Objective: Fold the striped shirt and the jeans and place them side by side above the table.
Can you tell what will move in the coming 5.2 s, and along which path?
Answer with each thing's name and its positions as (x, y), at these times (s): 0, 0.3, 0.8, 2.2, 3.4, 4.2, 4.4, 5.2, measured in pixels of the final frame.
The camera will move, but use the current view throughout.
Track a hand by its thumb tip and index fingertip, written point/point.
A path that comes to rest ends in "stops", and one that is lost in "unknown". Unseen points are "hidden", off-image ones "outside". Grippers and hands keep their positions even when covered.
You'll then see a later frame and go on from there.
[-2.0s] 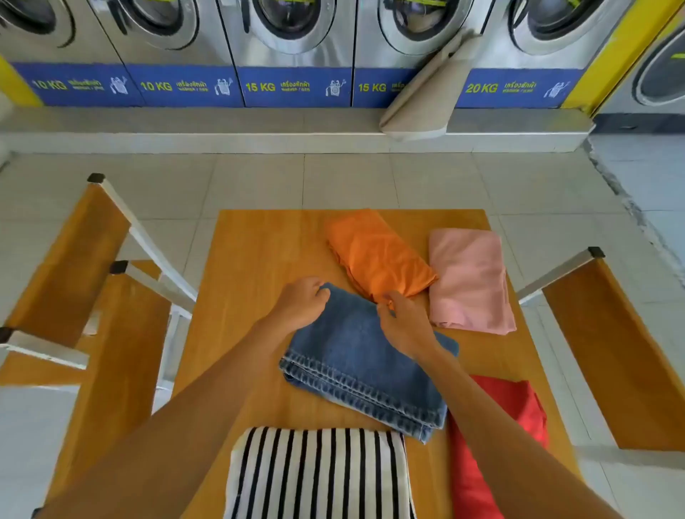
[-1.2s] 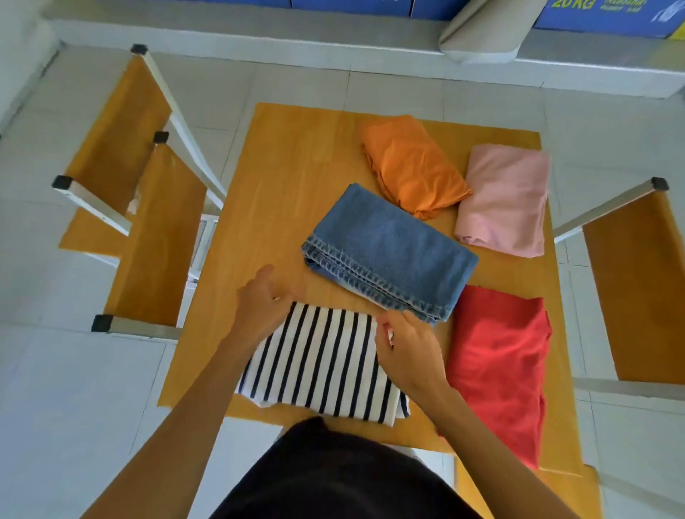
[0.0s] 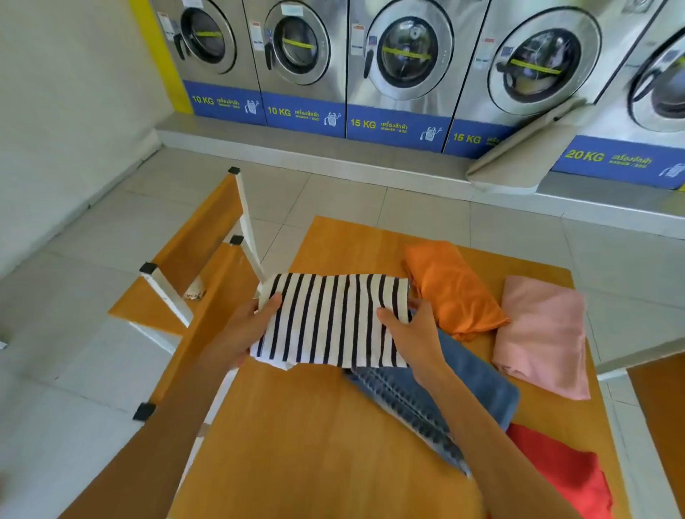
black and white striped shirt: (333, 320) (343, 257) (353, 245) stops
folded blue jeans: (449, 394) (449, 394) (449, 394) (434, 386) (368, 470) (320, 494) (317, 490) (456, 283)
orange shirt: (452, 289) (452, 289) (452, 289) (447, 296) (418, 348) (439, 409) stops
left hand: (283, 295)/(277, 297) (301, 223)/(294, 232) (318, 225)/(306, 217) (399, 352)/(380, 365) (311, 407)/(302, 415) (260, 427)/(257, 440) (258, 427)/(258, 446) (402, 252)/(393, 259)
right hand: (380, 308)/(402, 299) (383, 241)/(400, 240) (401, 248)/(406, 238) (424, 335)/(439, 323) (382, 366)/(404, 333) (395, 464)/(398, 478) (380, 456)/(375, 481) (518, 274)/(518, 278)

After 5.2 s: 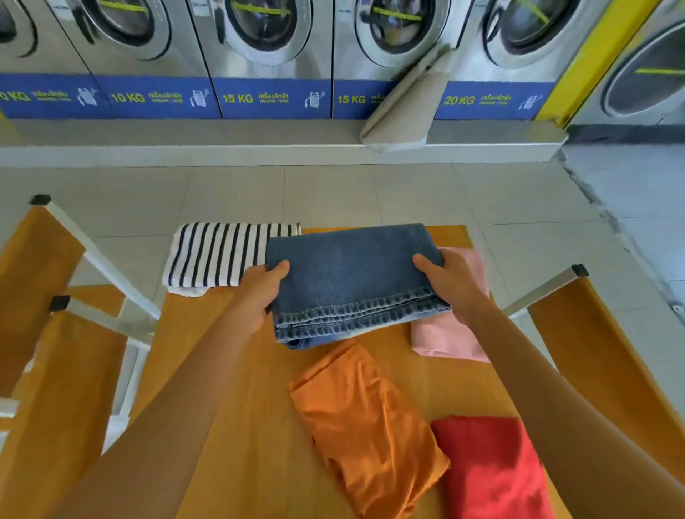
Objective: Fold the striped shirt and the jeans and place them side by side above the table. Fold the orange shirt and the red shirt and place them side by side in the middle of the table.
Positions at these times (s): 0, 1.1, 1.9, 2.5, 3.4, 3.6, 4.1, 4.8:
folded blue jeans: (355, 284) (360, 250) stops
orange shirt: (368, 430) (368, 430) (330, 481) (244, 425) (227, 378) (231, 341) (232, 326) (232, 326)
left hand: (289, 262)/(284, 269) (341, 334)/(330, 322) (278, 445)/(238, 451) (178, 406)/(168, 429) (179, 360)/(164, 379) (182, 321)/(169, 337) (192, 328)/(180, 314) (396, 341)/(395, 332)
right hand: (416, 255)/(417, 258) (410, 318)/(413, 308) (383, 483)/(414, 446) (289, 394)/(299, 378) (275, 361)/(288, 367) (277, 324)/(288, 328) (286, 335)/(301, 323) (466, 326)/(479, 314)

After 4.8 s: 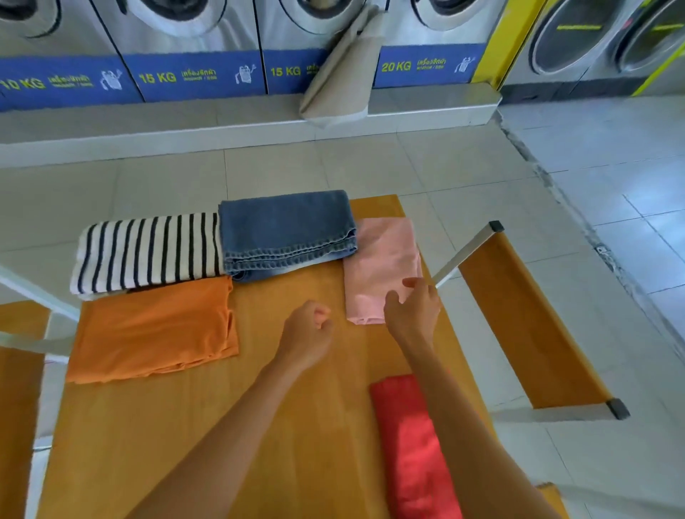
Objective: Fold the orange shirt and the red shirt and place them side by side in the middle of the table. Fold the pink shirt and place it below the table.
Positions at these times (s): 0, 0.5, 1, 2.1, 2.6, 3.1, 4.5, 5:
red shirt: (415, 452) (415, 452) (445, 468) (207, 463) (148, 423) stops
pink shirt: (382, 268) (381, 283) (379, 289) (379, 289) (379, 289) (379, 289) (353, 415) (325, 470)
left hand: (328, 318)/(327, 309) (351, 299)/(344, 312) (438, 389)/(409, 360) (119, 454)/(140, 462) (51, 410)/(64, 413) (163, 363)/(142, 340) (346, 368)/(308, 349) (279, 439)/(274, 434)
right hand: (393, 293)/(405, 281) (401, 307)/(408, 323) (428, 385)/(444, 370) (266, 415)/(281, 426) (215, 386)/(228, 401) (341, 356)/(341, 356) (395, 389)/(405, 366) (373, 425)/(382, 445)

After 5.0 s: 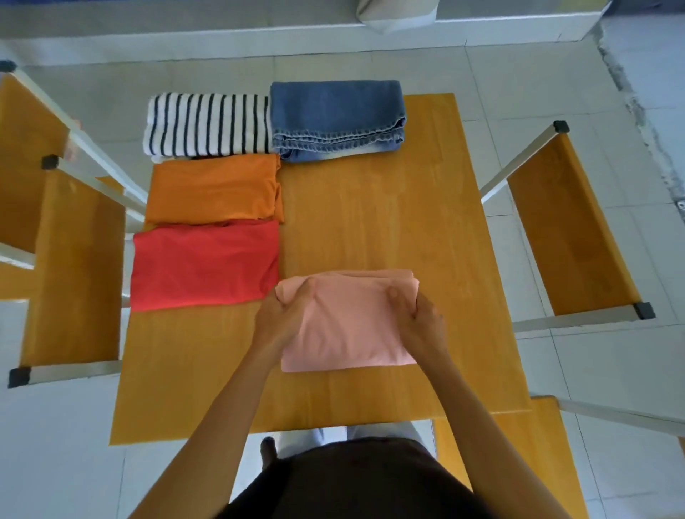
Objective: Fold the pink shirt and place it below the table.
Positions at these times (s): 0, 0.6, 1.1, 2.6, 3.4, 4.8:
pink shirt: (348, 320) (255, 370) (217, 364) (251, 374) (212, 361) (222, 349)
left hand: (313, 282)/(307, 286) (180, 337)/(183, 339) (121, 336)/(143, 339) (209, 373)/(195, 397) (178, 363)/(156, 332) (199, 376)/(189, 338)
right hand: (394, 289)/(400, 311) (287, 323)/(307, 339) (250, 310)/(267, 337) (265, 381)/(290, 379) (210, 375)/(216, 337) (224, 375)/(244, 332)

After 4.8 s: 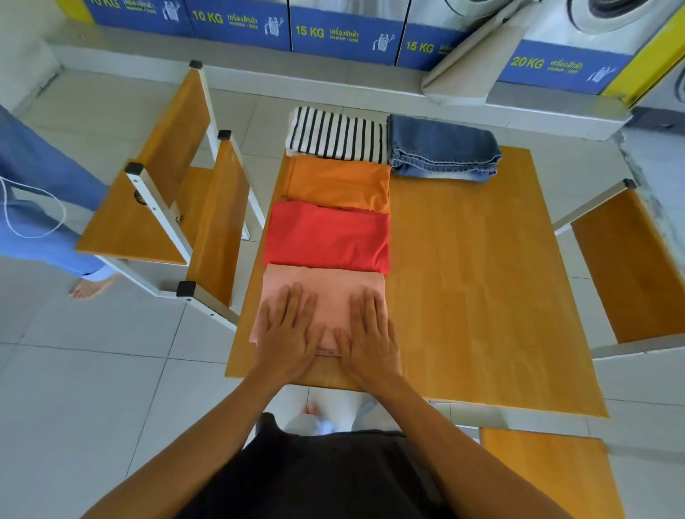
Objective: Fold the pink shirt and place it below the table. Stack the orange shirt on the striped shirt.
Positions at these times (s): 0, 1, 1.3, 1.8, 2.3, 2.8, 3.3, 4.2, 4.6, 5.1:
orange shirt: (337, 184) (337, 184) (337, 184) (337, 184) (338, 185) (334, 172) (340, 115) (336, 120) stops
left hand: (317, 326)/(308, 294) (350, 252)/(347, 236) (349, 217)/(349, 227) (299, 171)/(298, 179) (313, 159)/(292, 178) (301, 142)/(291, 160) (306, 89)/(295, 104) (318, 95)/(321, 88) (328, 119)/(320, 101) (323, 111)/(308, 90)
right hand: (341, 328)/(361, 296) (383, 259)/(388, 250) (389, 229)/(393, 221) (383, 186)/(390, 197) (366, 172)/(373, 192) (367, 161)/(369, 163) (371, 107)/(380, 113) (350, 109)/(354, 96) (344, 125)/(354, 112) (344, 126)/(355, 112)

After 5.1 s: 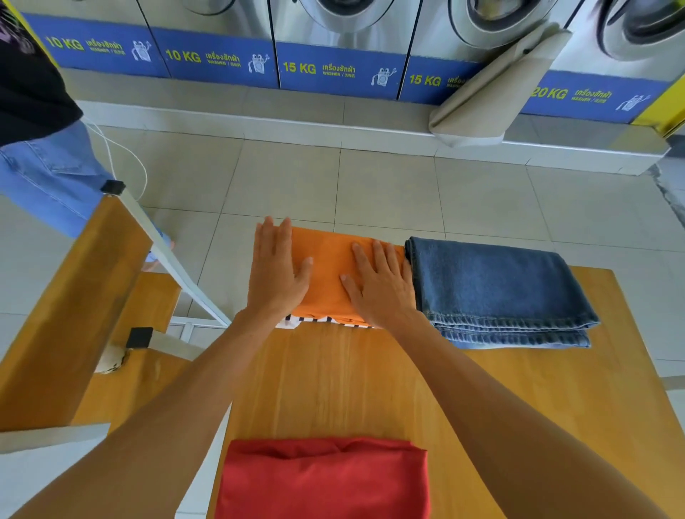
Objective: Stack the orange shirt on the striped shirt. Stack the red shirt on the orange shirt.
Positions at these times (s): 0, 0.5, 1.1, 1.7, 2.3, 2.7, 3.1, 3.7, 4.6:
orange shirt: (330, 273) (329, 281) (329, 279) (289, 232) (332, 270) (335, 258) (336, 276) stops
red shirt: (323, 483) (323, 483) (323, 483) (323, 483) (323, 483) (323, 483) (323, 483) (323, 483) (322, 498)
left hand: (311, 253)/(285, 220) (288, 290)/(283, 315) (285, 292)/(277, 307) (315, 302)/(334, 303) (286, 239)/(266, 232) (277, 221)/(264, 218) (277, 237)/(261, 222) (311, 257)/(301, 231) (274, 483)/(231, 476)
right hand: (344, 273)/(359, 242) (291, 263)/(310, 234) (277, 267)/(284, 236) (283, 171)/(281, 157) (381, 290)/(396, 274) (392, 251)/(410, 248) (404, 273)/(406, 241) (349, 267)/(365, 240) (365, 489)/(421, 433)

